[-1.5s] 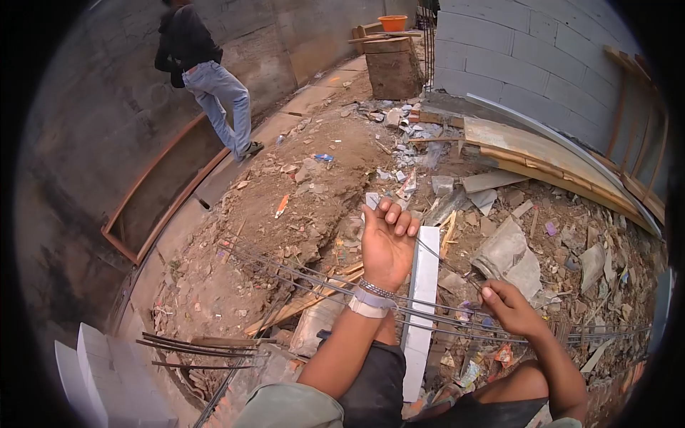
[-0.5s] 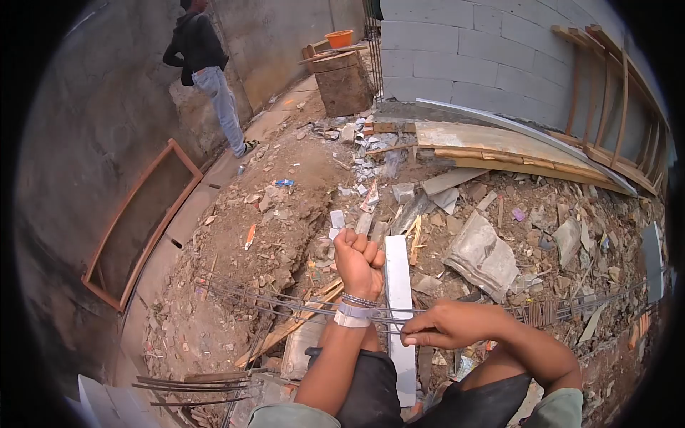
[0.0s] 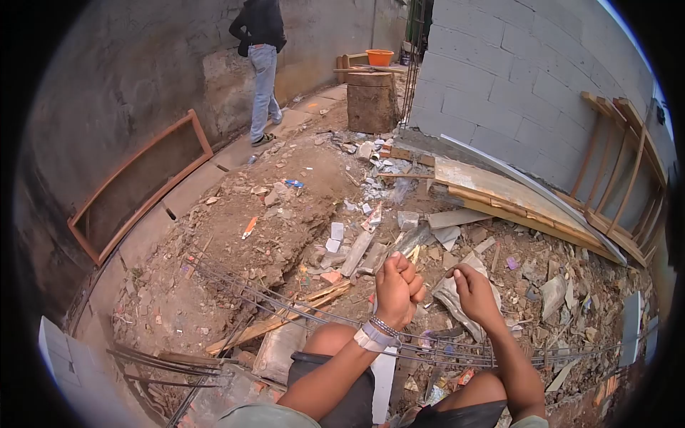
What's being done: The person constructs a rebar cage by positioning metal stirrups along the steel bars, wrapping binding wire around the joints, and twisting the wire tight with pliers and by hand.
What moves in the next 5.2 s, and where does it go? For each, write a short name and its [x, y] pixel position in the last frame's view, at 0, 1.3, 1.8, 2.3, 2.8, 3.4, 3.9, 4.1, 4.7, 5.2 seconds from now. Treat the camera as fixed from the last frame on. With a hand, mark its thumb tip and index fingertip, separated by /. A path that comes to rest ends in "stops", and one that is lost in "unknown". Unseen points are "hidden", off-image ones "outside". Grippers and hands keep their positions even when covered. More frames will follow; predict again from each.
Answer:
thin binding wire: [433, 285] [401, 301] [412, 298] [435, 282] [409, 306] [406, 304] [429, 295] [428, 302] [424, 294] [442, 284]
left hand: [390, 248]/[393, 271] [369, 240]/[370, 262] [382, 237]/[385, 257] [389, 247]/[393, 268] [376, 239]/[380, 258] [362, 235]/[365, 254] [374, 238]/[402, 251] [385, 240]/[398, 260] [382, 241]/[383, 262] [397, 242]/[395, 265]
right hand: [443, 291]/[439, 299] [413, 317]/[412, 318] [438, 278]/[437, 284] [453, 274]/[443, 285] [443, 334]/[435, 348] [434, 340]/[437, 356] [439, 325]/[440, 343] [439, 315]/[437, 323] [445, 312]/[443, 315] [446, 307]/[451, 318]

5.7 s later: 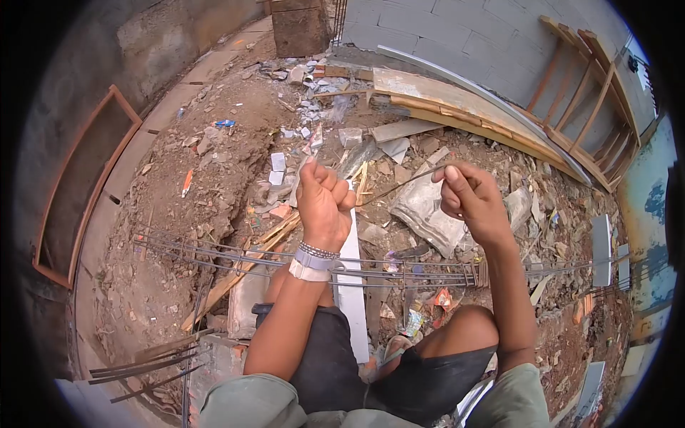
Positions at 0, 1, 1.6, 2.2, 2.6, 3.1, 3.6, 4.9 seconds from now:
thin binding wire: [391, 189] [402, 219] [389, 230] [359, 246] [423, 221] [471, 255] [436, 288] [406, 285]
left hand: [314, 156]/[321, 183] [337, 171]/[345, 196] [337, 167]/[342, 195] [303, 169]/[311, 189] [398, 206]/[400, 236] [453, 275]/[446, 299] [404, 303]/[396, 291] [409, 283]/[409, 277]
right hand: [411, 232]/[408, 240] [403, 227]/[408, 231] [400, 259]/[402, 259] [381, 287]/[397, 290] [457, 210]/[438, 192] [506, 207]/[493, 210] [477, 290]/[471, 293] [404, 289]/[398, 286]

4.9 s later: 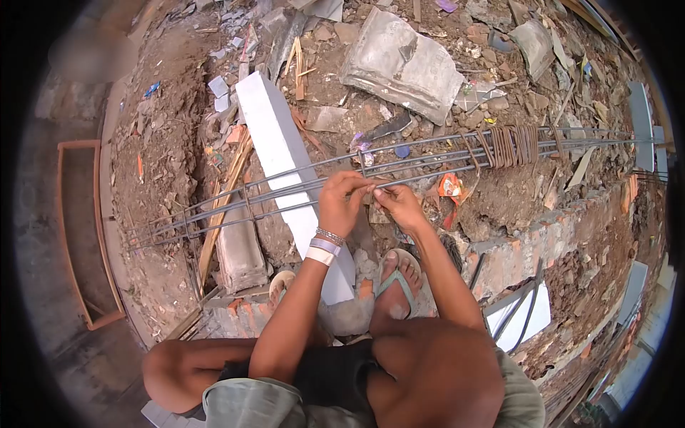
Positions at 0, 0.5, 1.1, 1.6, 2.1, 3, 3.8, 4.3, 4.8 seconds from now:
left hand: [369, 187]/[367, 178] [371, 198]/[368, 195] [361, 206]/[345, 192] [356, 197]/[344, 198] [358, 185]/[349, 189] [361, 189]/[353, 189] [358, 186]/[352, 184] stops

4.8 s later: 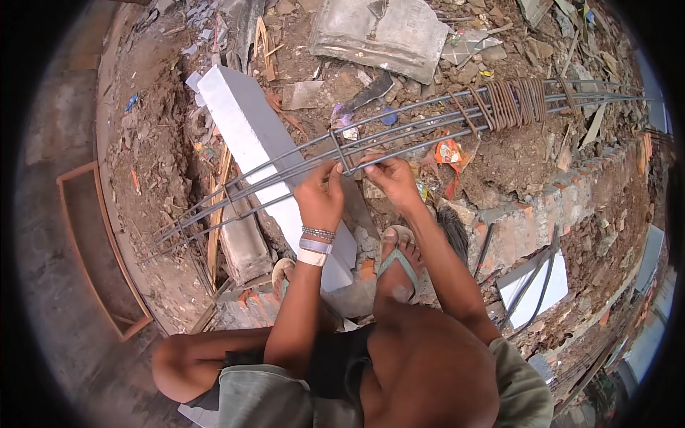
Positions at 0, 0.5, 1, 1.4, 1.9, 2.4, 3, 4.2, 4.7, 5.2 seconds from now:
thin binding wire: [347, 172] [347, 172] [346, 170] [347, 170] [347, 170] [349, 172] [348, 170] [361, 179] [287, 105] [268, 157]
left hand: [339, 166]/[332, 165] [337, 169]/[332, 166] [334, 171]/[331, 165] [334, 166]/[334, 161] [334, 164]/[334, 162] [334, 175]/[339, 171] [337, 168]/[333, 166] [357, 188]/[350, 181] [373, 198]/[360, 185] [343, 172]/[351, 176]
right hand: [365, 169]/[361, 161] [362, 168]/[359, 161] [362, 166]/[357, 159] [364, 166]/[359, 159] [363, 171]/[358, 162] [360, 170]/[356, 162] [361, 169]/[355, 161] [374, 186]/[380, 185] [326, 163]/[320, 154] [306, 218]/[300, 212]

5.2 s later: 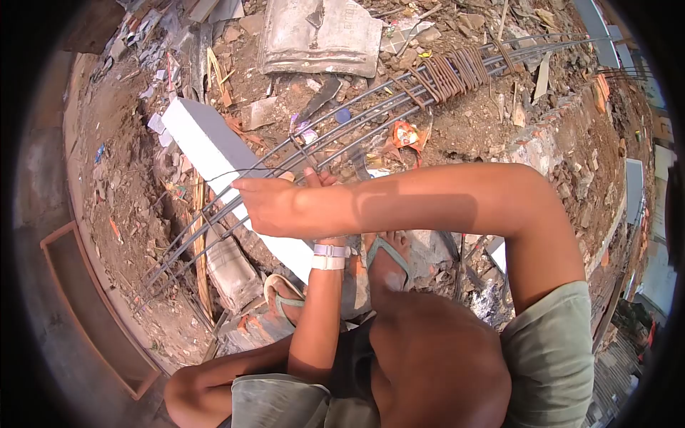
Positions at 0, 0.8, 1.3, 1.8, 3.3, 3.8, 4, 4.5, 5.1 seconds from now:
thin binding wire: [238, 171] [327, 172] [323, 170] hidden [335, 203] [336, 199] [340, 195] [345, 196] [357, 183]
long-handled metal pliers: [461, 262] [461, 262] [467, 242] [485, 245] [372, 215] [360, 204] [358, 212] [353, 205] [340, 230]
left hand: [309, 172]/[318, 175] [328, 174]/[316, 180] [324, 174]/[316, 177] [318, 170]/[329, 174] [344, 229]/[348, 232] [355, 234]/[358, 225] [361, 225]/[365, 215] [368, 221]/[371, 213] [377, 226]/[407, 218]
right hand: [284, 221]/[277, 218] [488, 230]/[491, 220] [458, 266]/[479, 264] [484, 266]/[493, 260] [397, 259]/[378, 231] [392, 247]/[374, 218] [392, 251]/[371, 227] [398, 257]/[372, 223] [378, 274]/[365, 249]

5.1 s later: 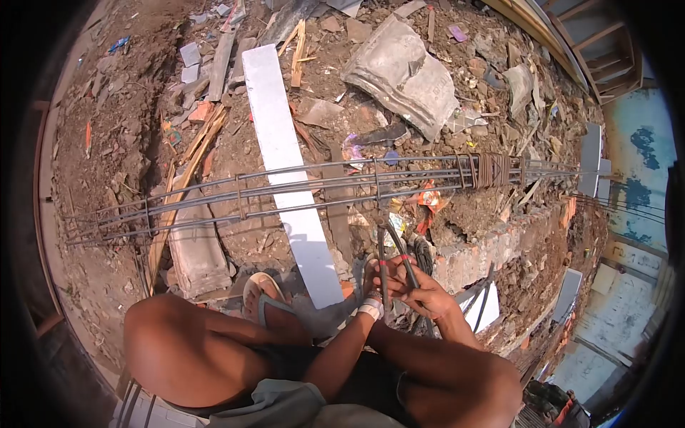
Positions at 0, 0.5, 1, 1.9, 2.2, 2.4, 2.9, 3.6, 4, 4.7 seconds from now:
thin binding wire: [379, 219] [377, 218] [376, 219] [378, 223] [380, 211] [382, 209] [384, 202] [384, 209] stops
long-handled metal pliers: [393, 257] [389, 254] [385, 255] [397, 244] [405, 239] [416, 237] [424, 209] [425, 255] [413, 235] [406, 237]
left hand: [387, 261]/[408, 263] [387, 269]/[409, 259] [363, 283]/[378, 263] [383, 252]/[388, 246] [403, 206]/[401, 213] [401, 200]/[405, 216] [404, 184]/[411, 194] [404, 207]/[401, 225] [404, 204]/[412, 213] [414, 206]/[415, 221]
right hand: [408, 301]/[404, 279] [396, 295]/[391, 269] [388, 294]/[388, 275] [398, 271]/[398, 267] [399, 267]/[411, 250] [416, 259]/[428, 244] [439, 218]/[442, 211] [426, 264]/[413, 257] [416, 259]/[427, 250] [407, 263]/[416, 253]

